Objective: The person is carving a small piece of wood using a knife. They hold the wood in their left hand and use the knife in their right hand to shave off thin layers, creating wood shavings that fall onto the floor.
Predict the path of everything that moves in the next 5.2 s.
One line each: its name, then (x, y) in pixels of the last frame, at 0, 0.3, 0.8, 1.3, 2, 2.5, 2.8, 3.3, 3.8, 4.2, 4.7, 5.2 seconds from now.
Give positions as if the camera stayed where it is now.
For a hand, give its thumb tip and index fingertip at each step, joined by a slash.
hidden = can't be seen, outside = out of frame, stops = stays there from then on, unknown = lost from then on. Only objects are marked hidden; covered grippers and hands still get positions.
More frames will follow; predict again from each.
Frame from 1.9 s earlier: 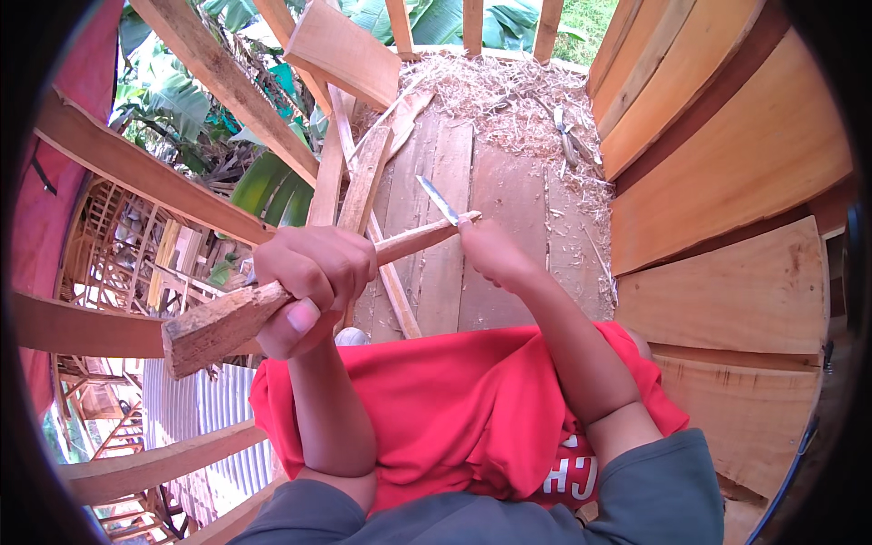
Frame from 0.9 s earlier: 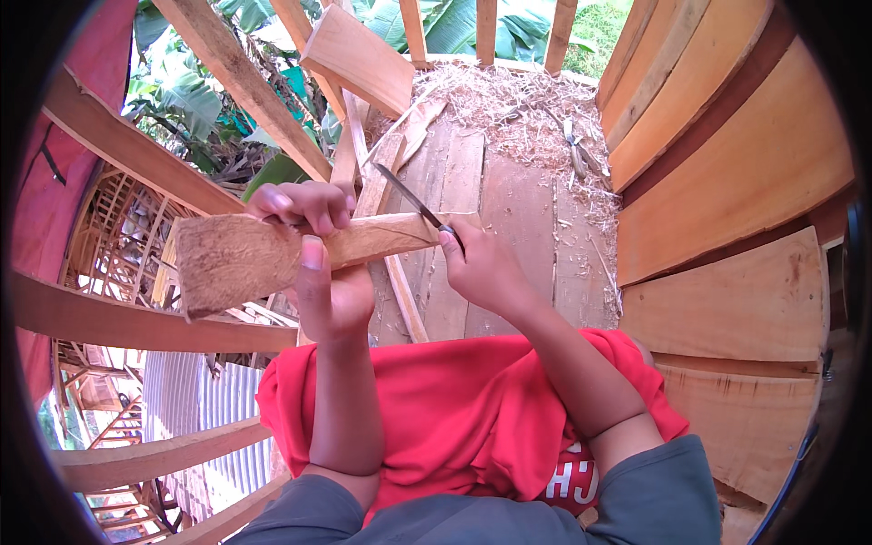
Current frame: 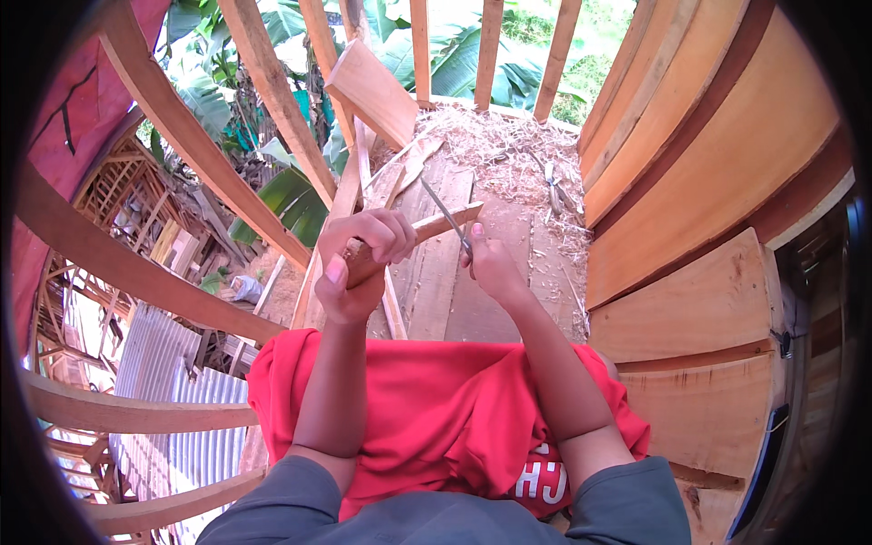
tapered piece of wood: (413, 234) (436, 245) (428, 251) (442, 251) (439, 213) (555, 194) (575, 185) (575, 187) (561, 186) (585, 189) (548, 183) (548, 174)
knife with dark handle: (450, 218) (421, 225) (403, 237) (413, 234) (452, 205) (529, 180) (545, 175) (531, 174) (526, 163) (530, 205) (515, 167) (521, 165)
left hand: (330, 264)/(381, 261) (356, 290)/(384, 283) (312, 290)/(351, 286) (334, 300)/(368, 290) (371, 169)/(427, 159) (566, 111)/(594, 139) (604, 93)/(626, 122) (606, 92)/(617, 117) (583, 83)/(600, 108) (614, 94)/(628, 123) (572, 77)/(595, 108) (566, 60)/(593, 81)
right hand: (470, 235)/(466, 258) (452, 235)/(454, 258) (447, 245)/(447, 270) (457, 251)/(454, 272) (474, 221)/(468, 243) (538, 187)/(522, 220) (550, 182)/(532, 214) (538, 191)/(524, 220) (535, 188)/(520, 222) (539, 212)/(526, 232) (523, 187)/(499, 213) (528, 185)/(513, 215)

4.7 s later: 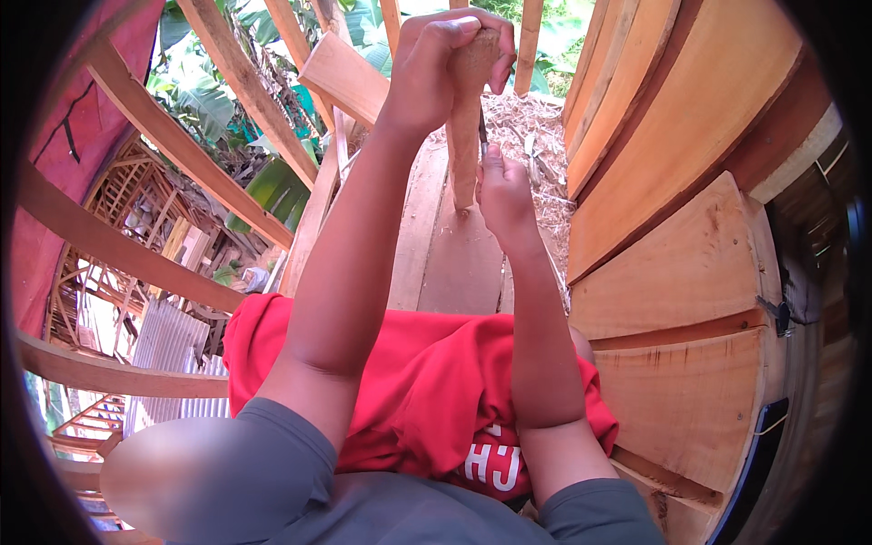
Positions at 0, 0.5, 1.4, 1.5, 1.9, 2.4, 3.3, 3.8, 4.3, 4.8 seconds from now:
tapered piece of wood: (465, 131) (467, 122) (434, 127) (419, 127) (393, 121) (370, 122) (381, 148) (320, 173) (306, 166) (304, 165)
knife with dark handle: (482, 132) (482, 128) (475, 149) (461, 139) (455, 144) (436, 146) (474, 186) (432, 177) (408, 182) (427, 181)
left hand: (470, 22)/(514, 50) (464, 7)/(508, 24) (406, 24)/(459, 34) (380, 32)/(431, 40) (341, 47)/(389, 48) (310, 63)/(355, 59) (287, 114)/(330, 114) (223, 186)/(254, 184) (207, 183)/(235, 179) (209, 184)/(239, 182)
right hand: (489, 152)/(470, 180) (490, 148)/(478, 179) (483, 165)/(481, 192) (473, 159)/(468, 182) (467, 178)/(464, 195) (451, 176)/(448, 194) (474, 198)/(475, 207) (446, 196)/(452, 214) (424, 198)/(431, 217) (445, 200)/(449, 213)

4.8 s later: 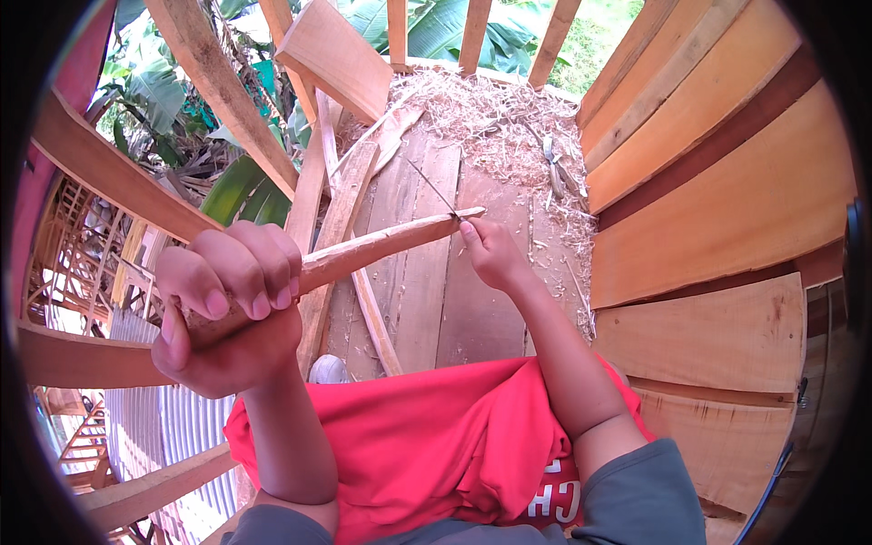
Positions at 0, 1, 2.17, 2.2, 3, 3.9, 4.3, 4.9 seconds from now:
tapered piece of wood: (341, 259) (345, 243) (354, 239) (346, 242) (339, 239) (336, 232) (325, 234) (338, 230)
knife with dark handle: (441, 198) (475, 204) (486, 202) (465, 191) (452, 193) (466, 189) (449, 193) (491, 209)
left hand: (155, 330)/(214, 312) (149, 300)/(200, 270) (153, 301)/(208, 284) (152, 303)/(207, 285) (153, 293)/(200, 286) (148, 273)/(196, 257) (141, 275)/(188, 257) (153, 274)/(197, 253)
right hand: (467, 224)/(468, 237) (484, 221)/(485, 238) (485, 216)/(485, 230) (483, 213)/(483, 228) (474, 218)/(477, 229) (482, 211)/(481, 222) (474, 214)/(481, 226) (494, 224)/(499, 234)

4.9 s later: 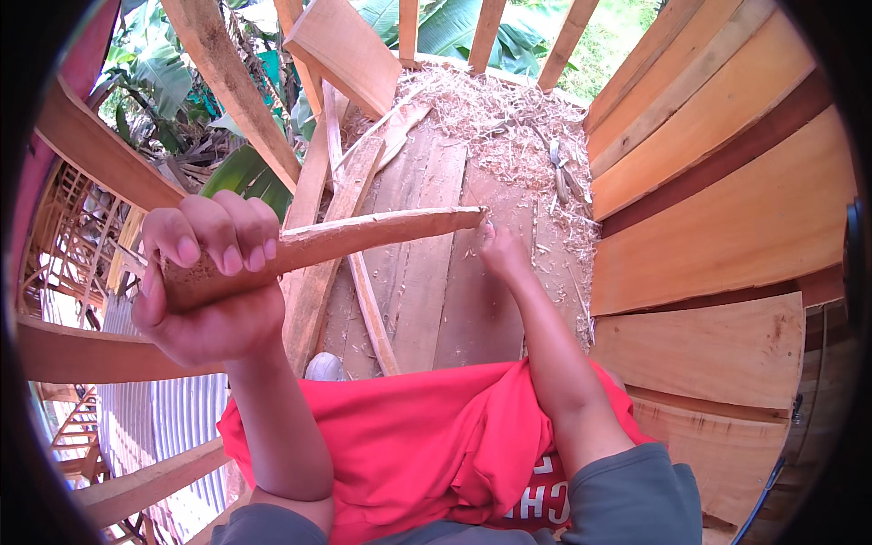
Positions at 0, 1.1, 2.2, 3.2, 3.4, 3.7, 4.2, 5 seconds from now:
tapered piece of wood: (330, 240) (325, 246) (314, 244) (227, 273) (228, 273) (222, 273) (203, 269) (192, 277)
knife with dark handle: (484, 213) (444, 194) (483, 214) (527, 206) (506, 278) (497, 245) (450, 302) (445, 291)
left hand: (140, 286)/(185, 264) (135, 290)/(184, 269) (141, 305)/(177, 288) (72, 392)/(73, 356) (71, 390)/(71, 358) (70, 400)/(66, 361) (67, 407)/(57, 364) (67, 413)/(55, 370)
right hand: (486, 228)/(491, 237) (470, 228)/(474, 236) (499, 228)/(507, 239) (544, 225)/(548, 211) (535, 269)/(528, 253) (516, 252)/(512, 237) (478, 284)/(468, 276) (467, 286)/(456, 273)

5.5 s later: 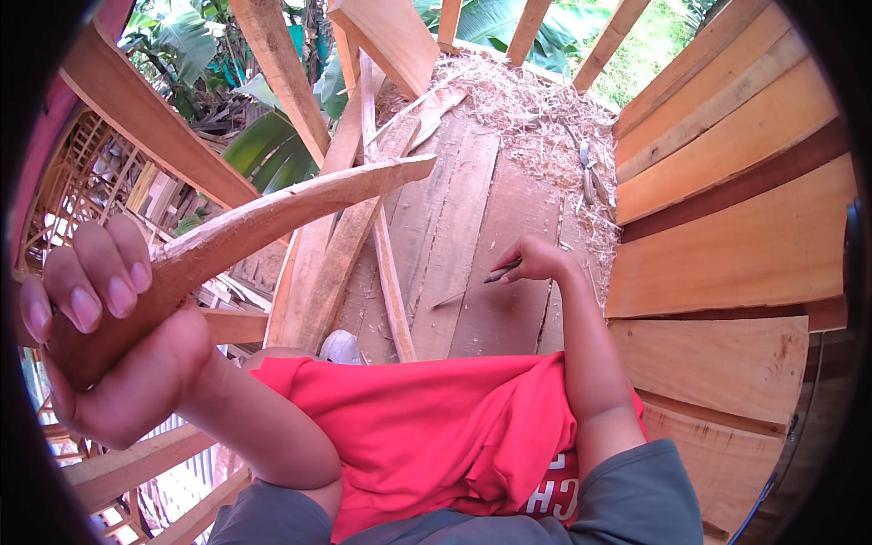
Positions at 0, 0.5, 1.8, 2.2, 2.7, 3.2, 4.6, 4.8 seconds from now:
tapered piece of wood: (240, 232) (232, 234) (231, 234) (255, 237) (328, 258) (366, 259) (402, 281) (423, 286)
knife with dark handle: (480, 283) (453, 230) (494, 188) (501, 165) (453, 195) (450, 185) (455, 186) (439, 179)
left hand: (60, 384)/(51, 327) (66, 407)/(46, 345) (64, 410)/(41, 337) (92, 347)/(118, 309) (126, 347)/(218, 332) (135, 351)/(210, 358) (169, 388)/(272, 379) (212, 424)/(310, 395)
right hand: (509, 283)/(497, 267) (481, 236)/(481, 226) (506, 215)/(510, 204) (503, 200)/(502, 198) (465, 224)/(469, 225) (470, 216)/(481, 248) (470, 208)/(474, 242) (464, 209)/(471, 244)

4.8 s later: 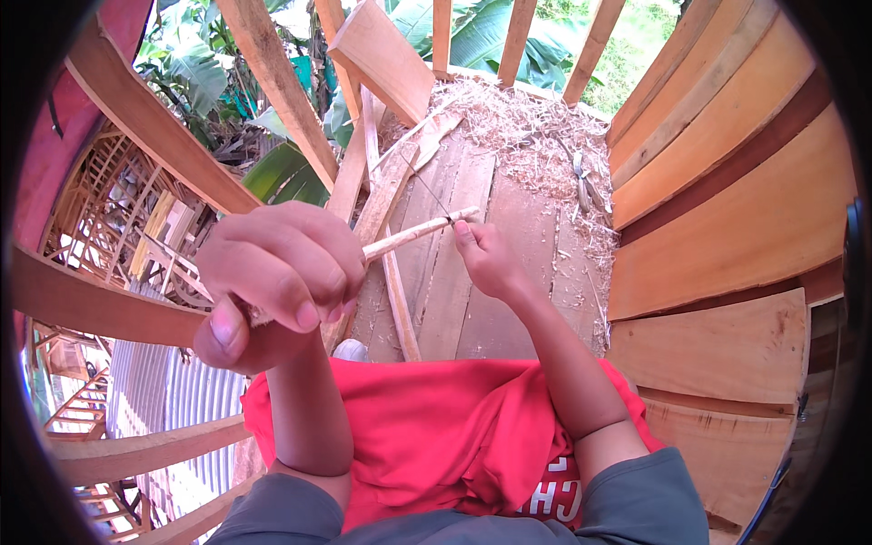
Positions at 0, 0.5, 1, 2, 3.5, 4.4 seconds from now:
tapered piece of wood: (375, 249) (367, 233) (373, 229) (394, 242) (382, 233) (389, 241)
knife with dark handle: (435, 198) (453, 190) (454, 203) (452, 203) (458, 208) (476, 208)
left hand: (230, 330)/(300, 326) (180, 261)/(236, 232) (200, 229)/(243, 208) (199, 276)/(273, 250) (187, 255)/(244, 240) (226, 277)/(271, 277)
right hand: (458, 223)/(467, 256) (473, 215)/(480, 251) (475, 221)/(486, 252) (479, 221)/(491, 251) (482, 225)/(499, 253) (500, 229)/(505, 247)

